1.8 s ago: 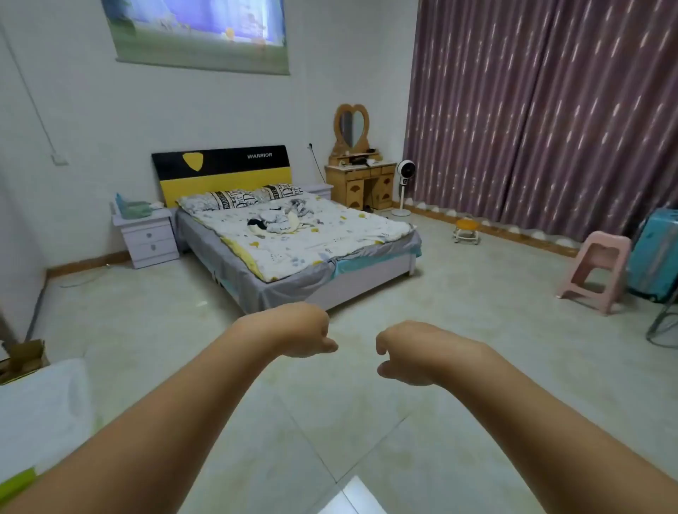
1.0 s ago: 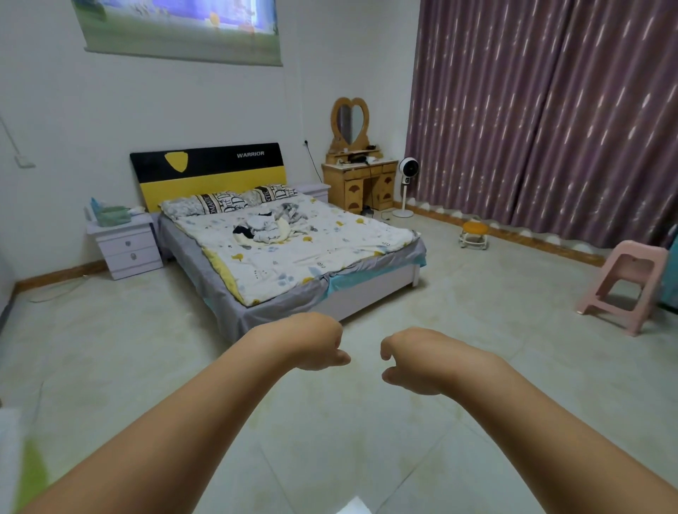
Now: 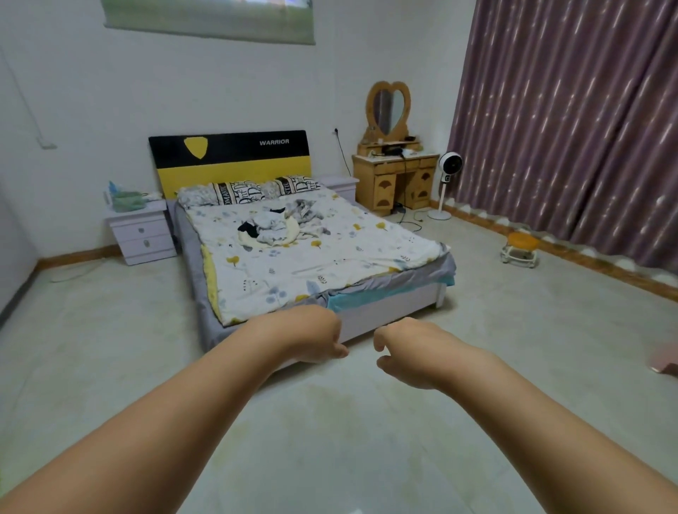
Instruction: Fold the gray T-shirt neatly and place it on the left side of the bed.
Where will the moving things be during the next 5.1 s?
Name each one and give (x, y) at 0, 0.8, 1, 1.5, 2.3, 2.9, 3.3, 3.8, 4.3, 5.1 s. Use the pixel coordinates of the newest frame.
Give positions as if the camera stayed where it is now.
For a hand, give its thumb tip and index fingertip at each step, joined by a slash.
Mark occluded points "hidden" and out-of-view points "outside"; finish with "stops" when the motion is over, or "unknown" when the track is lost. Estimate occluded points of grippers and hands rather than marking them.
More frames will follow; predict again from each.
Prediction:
left hand: (346, 347)/(325, 343) (379, 253)/(367, 255) (389, 240)/(377, 242) (383, 224)/(374, 222) (358, 209)/(350, 211) (347, 202)/(340, 206) (327, 199)/(321, 202) (315, 202)/(310, 206) (304, 209)/(299, 214) (276, 232)/(273, 233)
right hand: (382, 352)/(382, 345) (407, 254)/(406, 259) (413, 239)/(409, 241) (405, 221)/(398, 224) (379, 202)/(375, 204) (362, 196)/(359, 198) (343, 195)/(340, 197) (329, 198)/(327, 201) (318, 205)/(316, 208) (294, 228)/(290, 226)

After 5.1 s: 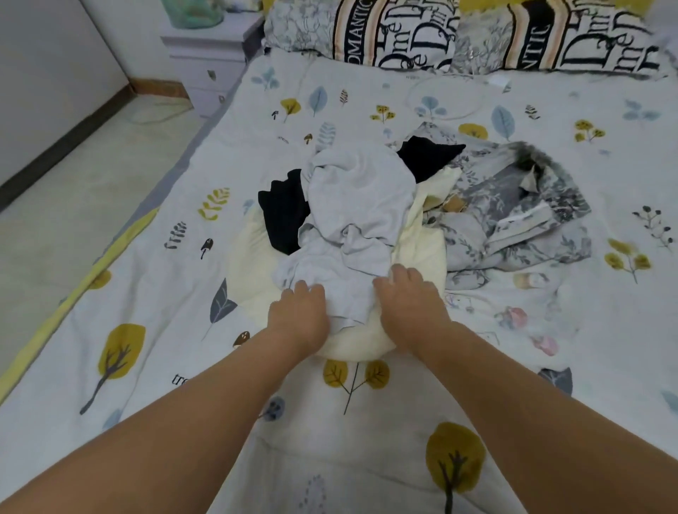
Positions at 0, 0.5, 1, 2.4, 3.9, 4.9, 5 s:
gray T-shirt with cartoon print: (351, 228) (350, 235) (349, 254) hidden hidden hidden hidden
left hand: (319, 311)/(315, 295) (309, 299)/(315, 270) (286, 292)/(277, 303) unknown
right hand: (401, 327)/(392, 305) (365, 259)/(349, 230) (381, 327)/(374, 313) unknown

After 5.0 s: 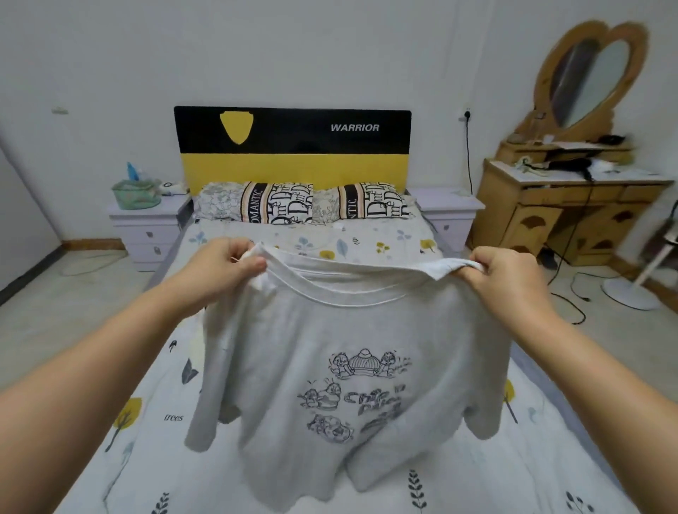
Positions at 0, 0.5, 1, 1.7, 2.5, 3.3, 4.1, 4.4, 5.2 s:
gray T-shirt with cartoon print: (352, 379) (313, 414) (255, 479) (381, 443) (385, 453) (395, 467) (420, 479) (418, 473) (396, 463)
left hand: (265, 260)/(258, 274) (234, 268)/(213, 280) (201, 167)/(208, 192) (338, 353)/(334, 358) (393, 390)/(391, 376) (426, 395)/(426, 383) (472, 423)/(476, 415) (470, 408)/(468, 409) (435, 412)/(434, 396)
right hand: (456, 261)/(463, 279) (482, 287)/(502, 326) (509, 219)/(552, 259) (440, 382)/(446, 394) (447, 409)/(454, 412) (453, 440)/(460, 442) (501, 446)/(510, 451) (511, 454)/(509, 457) (458, 451)/(460, 454)

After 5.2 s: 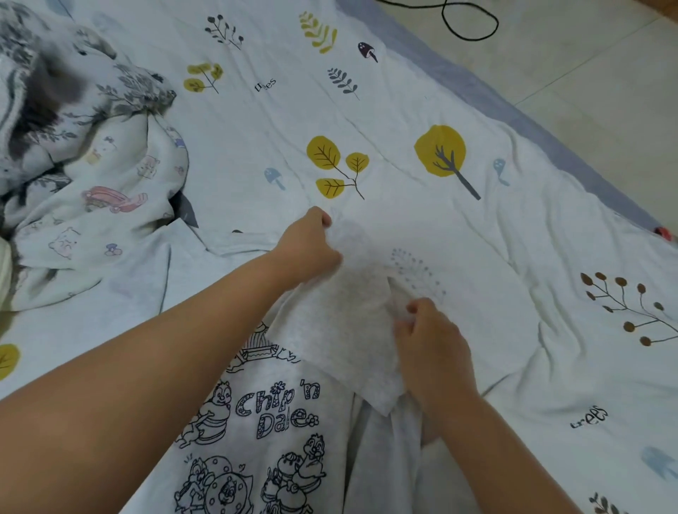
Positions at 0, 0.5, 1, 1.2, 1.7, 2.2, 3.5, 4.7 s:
gray T-shirt with cartoon print: (291, 387) (289, 389) (346, 366) (340, 366) (331, 367) (290, 387) (298, 377) (281, 375)
left hand: (339, 250)/(330, 221) (336, 235)/(346, 224) (413, 218)/(405, 167) (400, 266)/(393, 230) (314, 268)/(318, 253) (122, 342)/(112, 354) (171, 340)/(156, 361) (100, 359)/(119, 354)
right hand: (398, 307)/(402, 305) (378, 329)/(396, 344) (474, 288)/(500, 266) (408, 290)/(420, 259) (374, 273)/(375, 259) (213, 308)/(187, 269) (242, 254)/(245, 221) (179, 284)/(173, 294)

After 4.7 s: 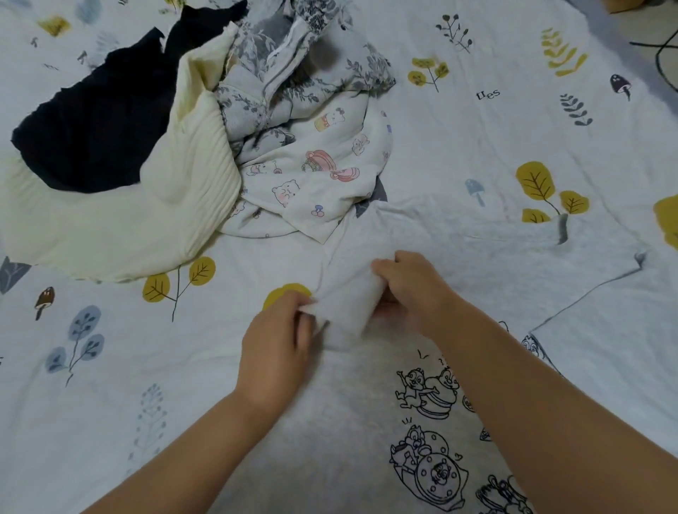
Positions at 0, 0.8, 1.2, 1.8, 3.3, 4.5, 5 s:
gray T-shirt with cartoon print: (456, 397) (455, 404) (453, 407) (458, 403) (450, 422) (438, 513) (432, 501)
left hand: (306, 310)/(313, 310) (333, 391)/(328, 344) (296, 320)/(296, 331) (310, 359)/(316, 351) (368, 327)/(356, 285) outside outside
right hand: (372, 266)/(370, 274) (405, 342)/(405, 289) (369, 309)/(376, 283) (441, 286)/(426, 271) (423, 311)/(427, 277) outside outside

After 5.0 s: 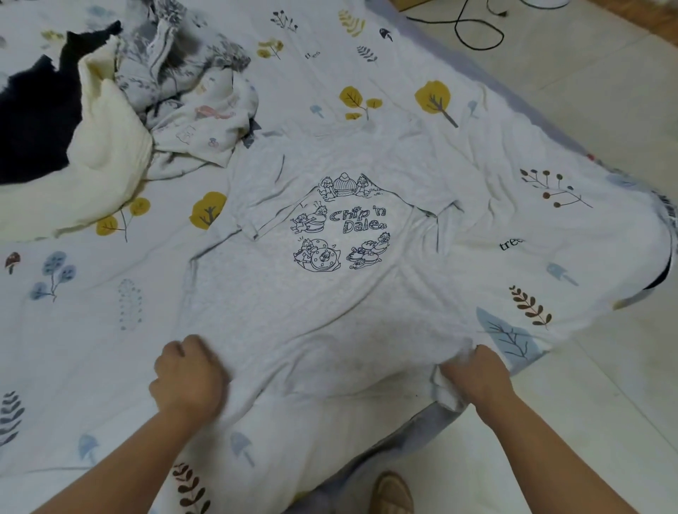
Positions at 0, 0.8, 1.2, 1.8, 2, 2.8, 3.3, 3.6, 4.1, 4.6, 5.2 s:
gray T-shirt with cartoon print: (323, 270) (334, 221) (347, 217) (349, 210) (343, 187) (340, 189) (321, 171) (323, 171) (330, 175) (328, 179) (359, 186)
left hand: (210, 357)/(195, 351) (158, 245)/(157, 238) (226, 252)/(215, 237) (242, 204)/(231, 211) (226, 159)/(224, 153) (339, 160)/(337, 146) (392, 164)/(385, 150) (408, 190)/(395, 186) (423, 202)/(413, 177) (392, 199)/(388, 184) (295, 167)/(281, 150)
right hand: (447, 358)/(458, 365) (502, 238)/(500, 233) (467, 244)/(481, 229) (492, 197)/(488, 199) (505, 161)/(498, 159) (381, 160)/(385, 150) (455, 188)/(467, 191) (441, 217)/(454, 219) (478, 182)/(485, 195) (476, 175)/(489, 169) (469, 119)/(483, 121)

